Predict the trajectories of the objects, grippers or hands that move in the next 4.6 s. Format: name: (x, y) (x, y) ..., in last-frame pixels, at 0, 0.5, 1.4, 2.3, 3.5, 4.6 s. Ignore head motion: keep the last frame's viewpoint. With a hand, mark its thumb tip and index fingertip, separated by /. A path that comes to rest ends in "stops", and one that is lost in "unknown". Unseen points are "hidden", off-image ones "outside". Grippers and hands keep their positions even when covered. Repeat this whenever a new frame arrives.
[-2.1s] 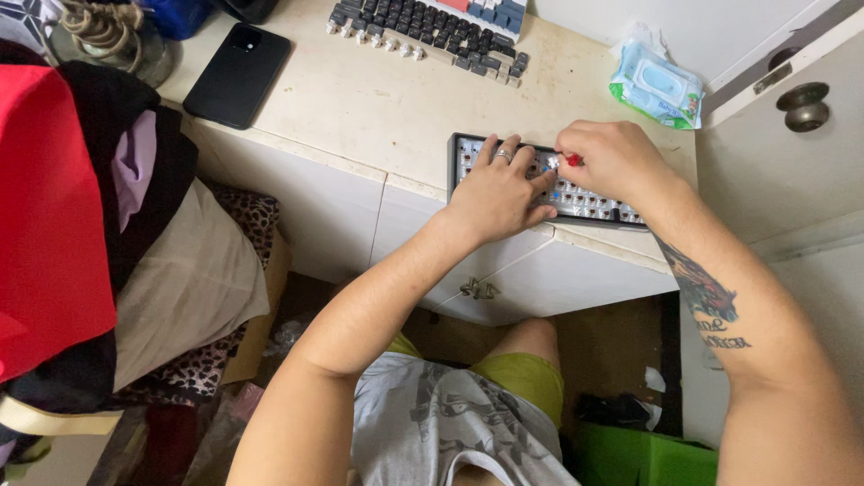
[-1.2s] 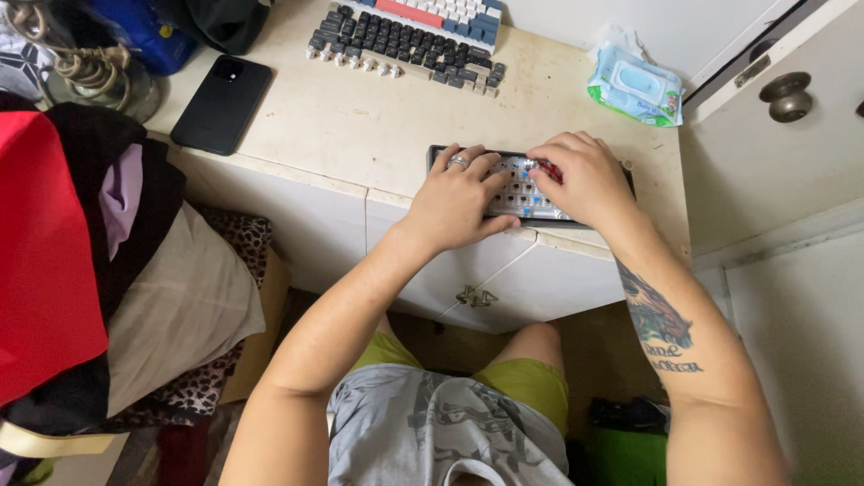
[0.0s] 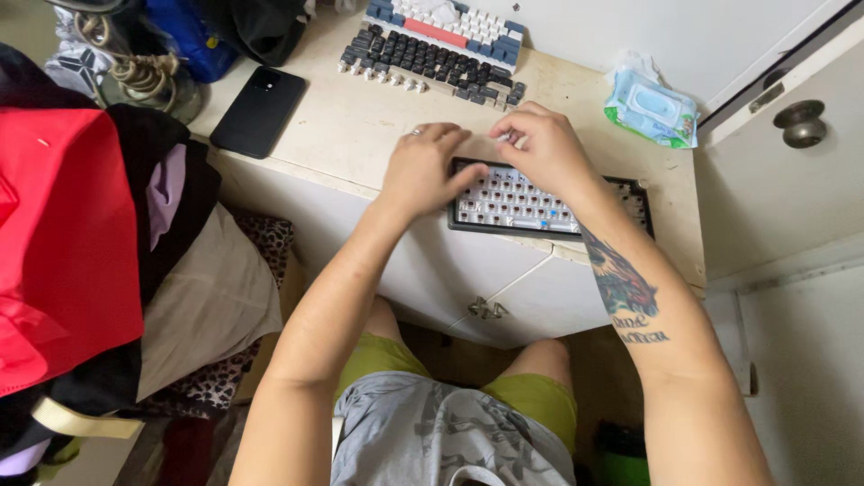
black keyboard without keycaps: (548, 201) (548, 201) (548, 201) (542, 204) (531, 179) (531, 179)
red switch puller: hidden hidden hidden (570, 193) (572, 118) (565, 122)
small white keyboard switch: (508, 136) (443, 97) (433, 85) stops
left hand: (483, 171)/(466, 135) (426, 126)/(407, 84) (426, 129)/(409, 88) (532, 254)/(535, 158) (547, 116)/(561, 100) (559, 123)/(568, 107)
right hand: (500, 146)/(494, 134) (445, 100)/(435, 90) (433, 89)/(436, 79) (573, 204)/(576, 193) (580, 112)/(573, 115) (576, 113)/(568, 113)

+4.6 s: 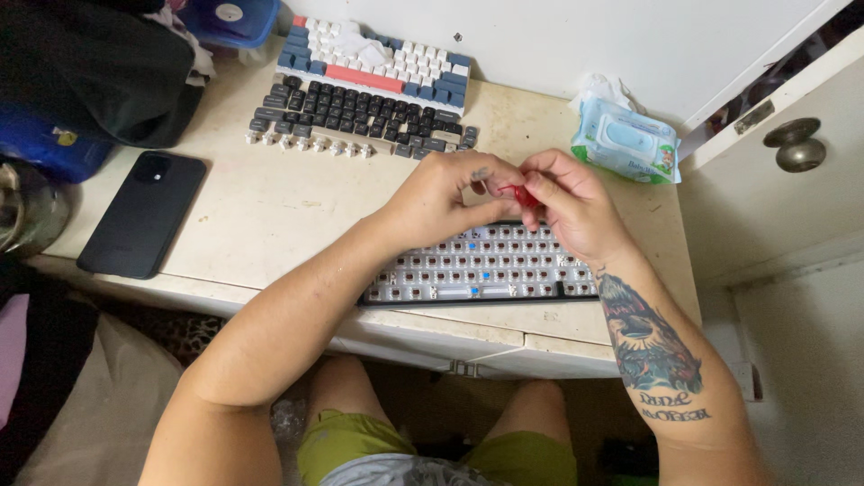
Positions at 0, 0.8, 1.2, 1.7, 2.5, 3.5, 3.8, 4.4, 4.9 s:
red switch puller: (520, 194) (529, 181) (532, 187) (534, 205) (518, 236) (501, 228) (493, 229) (496, 223) (499, 220)
left hand: (510, 205)/(519, 184) (487, 182)/(496, 181) (489, 192)/(495, 192) (500, 213)/(496, 210) (470, 269)/(482, 216) (459, 287)/(473, 219) (460, 286)/(474, 216) (458, 292)/(484, 216) (457, 291)/(489, 218)
right hand: (533, 177)/(523, 176) (546, 179)/(532, 144) (554, 186)/(530, 141) (512, 222)/(508, 205) (510, 243)/(510, 236) (501, 237)/(503, 228) stops

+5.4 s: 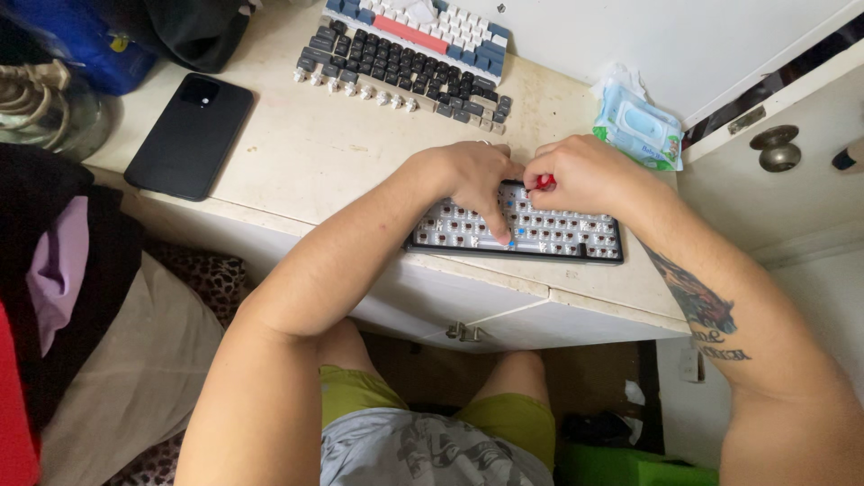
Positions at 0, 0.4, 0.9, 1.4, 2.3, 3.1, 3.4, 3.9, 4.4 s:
black keyboard without keycaps: (516, 221) (516, 222) (519, 221) (519, 228) (529, 234) stops
red switch puller: (543, 182) (539, 189) (557, 189) (577, 206) hidden hidden hidden (586, 207) (586, 207)
small white keyboard switch: hidden hidden hidden hidden (526, 195) (513, 170) (484, 152) (444, 117) hidden
left hand: (496, 247)/(525, 181) (497, 248)/(522, 188) (498, 267)/(505, 180) (496, 273)/(502, 182) (526, 281)/(506, 203) (475, 218)/(450, 159) (424, 158)/(411, 117) (401, 134)/(407, 98) (409, 135)/(412, 87)
right hand: (538, 200)/(536, 190) (536, 204)/(537, 194) (552, 205)/(546, 191) (572, 220)/(566, 206) (522, 197)/(525, 189) (517, 178)/(513, 160) (488, 158)/(485, 144) (437, 128)/(435, 113) (434, 127)/(435, 121)

